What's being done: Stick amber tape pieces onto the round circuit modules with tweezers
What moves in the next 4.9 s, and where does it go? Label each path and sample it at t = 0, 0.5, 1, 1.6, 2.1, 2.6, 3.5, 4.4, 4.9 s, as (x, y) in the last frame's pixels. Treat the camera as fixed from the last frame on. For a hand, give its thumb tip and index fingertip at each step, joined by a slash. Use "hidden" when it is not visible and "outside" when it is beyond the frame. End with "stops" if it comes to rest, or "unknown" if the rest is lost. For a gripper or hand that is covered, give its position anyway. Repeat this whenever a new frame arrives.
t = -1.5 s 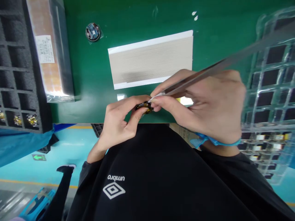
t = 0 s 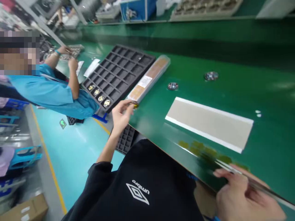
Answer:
metal tweezers: (254, 182) hidden hidden (254, 180) (280, 188) (233, 161) (233, 170) (229, 166) (228, 165)
round circuit module: (134, 104) (84, 82) (86, 83) (89, 83) (89, 83) hidden hidden hidden hidden
round circuit module: (211, 76) (211, 76) (211, 76) (213, 70) (217, 91) (195, 138) hidden (187, 162) (186, 162)
left hand: (132, 101)/(130, 102) (87, 75)/(83, 76) (88, 66)/(84, 60) (208, 72)/(206, 64) (186, 94)/(186, 89) (179, 138)/(186, 137) (185, 152)/(191, 154) (185, 152)/(189, 158) (183, 151)/(189, 157)

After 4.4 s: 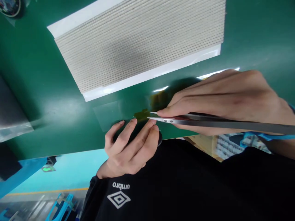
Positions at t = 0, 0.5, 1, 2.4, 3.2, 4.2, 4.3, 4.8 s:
metal tweezers: (218, 119) (213, 118) (213, 117) (215, 98) (229, 96) hidden hidden hidden
round circuit module: (159, 138) (158, 138) (159, 138) (156, 140) (171, 162) hidden hidden hidden
amber tape piece: (142, 115) (142, 115) (142, 115) (142, 115) (148, 109) hidden hidden hidden
left hand: (147, 131)/(157, 131) (144, 130)/(156, 130) (147, 131)/(158, 131) (148, 136)/(155, 131) (159, 149)/(161, 146) unknown

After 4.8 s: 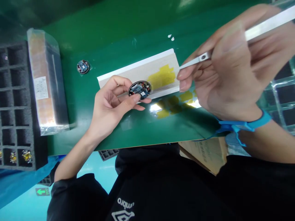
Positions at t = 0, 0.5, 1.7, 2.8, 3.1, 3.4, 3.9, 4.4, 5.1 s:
metal tweezers: (235, 42) (226, 49) (183, 71) (185, 71) (181, 71) (179, 72) (179, 72) (188, 72) (218, 38)
amber tape piece: (162, 77) (161, 79) (142, 92) (143, 93) (142, 93) (142, 92) (142, 92) (143, 95) (140, 94)
left hand: (147, 95)/(132, 89) (146, 95)/(136, 82) (158, 111)/(136, 89) (159, 110)/(136, 90) (161, 111)/(136, 89) (160, 114)/(138, 91) (160, 114)/(136, 90) (148, 97)/(131, 92) (146, 93)/(128, 93)

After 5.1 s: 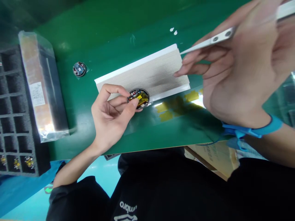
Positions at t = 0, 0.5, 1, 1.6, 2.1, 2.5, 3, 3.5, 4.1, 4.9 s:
metal tweezers: (235, 32) (165, 89) (162, 89) (166, 92) (176, 79) (159, 99) (146, 115) (159, 104) (144, 94) (144, 95)
round circuit module: (139, 99) (150, 101) (147, 99) (142, 101) (134, 96) (133, 93) (115, 82) (114, 120) stops
amber tape piece: (140, 99) (152, 100) (147, 100) (143, 103) (134, 96) (133, 93) (116, 82) hidden hidden hidden
left hand: (146, 99)/(126, 98) (161, 112)/(138, 99) (155, 106)/(141, 94) (149, 103)/(134, 99) (130, 90)/(133, 85) (124, 88)/(135, 82) (112, 80)/(112, 76) (112, 119)/(116, 119) stops

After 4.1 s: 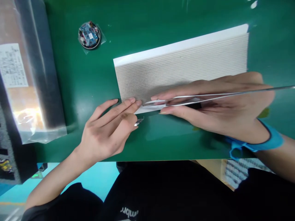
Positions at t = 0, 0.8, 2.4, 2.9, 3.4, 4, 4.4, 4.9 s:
metal tweezers: (212, 96) (209, 96) hidden hidden (267, 131) (272, 134) (238, 123) (211, 113)
round circuit module: (138, 122) (137, 122) (168, 99) (166, 101) (166, 103) (162, 104) (145, 103) (134, 100)
amber tape piece: hidden hidden (171, 99) (170, 100) (170, 103) (166, 102) (150, 103) (138, 100)
left hand: (133, 120)/(138, 122) (130, 118)/(140, 120) (179, 97)/(146, 96) (176, 98)/(148, 99) (179, 99)/(152, 100) (172, 102)/(150, 103) (157, 108)/(130, 98) (144, 101)/(127, 98)
right hand: (156, 110)/(157, 102) (154, 105)/(157, 113) unknown

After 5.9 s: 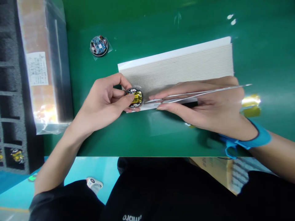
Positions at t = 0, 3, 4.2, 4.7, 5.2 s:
metal tweezers: (196, 95) hidden hidden hidden (214, 133)
round circuit module: (134, 98) (133, 94) (146, 101) (152, 115) (152, 115)
amber tape piece: (136, 98) (135, 95) (147, 102) hidden hidden
left hand: (142, 99)/(129, 96) (140, 88)/(126, 93) (157, 109)/(143, 100) (165, 127)/(154, 119) (166, 126)/(154, 120)

